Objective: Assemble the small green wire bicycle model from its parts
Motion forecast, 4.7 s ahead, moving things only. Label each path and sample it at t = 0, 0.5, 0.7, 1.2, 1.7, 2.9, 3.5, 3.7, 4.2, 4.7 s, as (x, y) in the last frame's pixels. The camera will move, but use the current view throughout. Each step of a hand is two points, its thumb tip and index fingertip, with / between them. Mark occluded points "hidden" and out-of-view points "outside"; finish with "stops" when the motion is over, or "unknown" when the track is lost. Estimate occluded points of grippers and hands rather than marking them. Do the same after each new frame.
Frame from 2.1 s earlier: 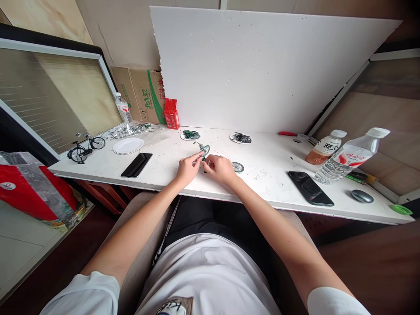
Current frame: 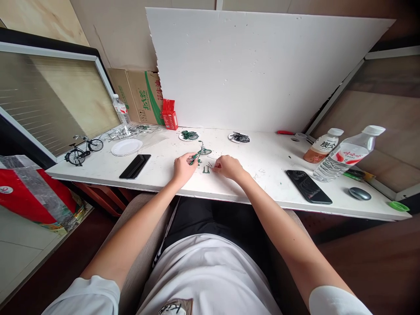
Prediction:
right hand: (214, 170)/(216, 172) (210, 155)/(209, 156) (207, 157)/(204, 156) (206, 158)/(203, 157) (207, 158)/(203, 158) (205, 160)/(203, 160) stops

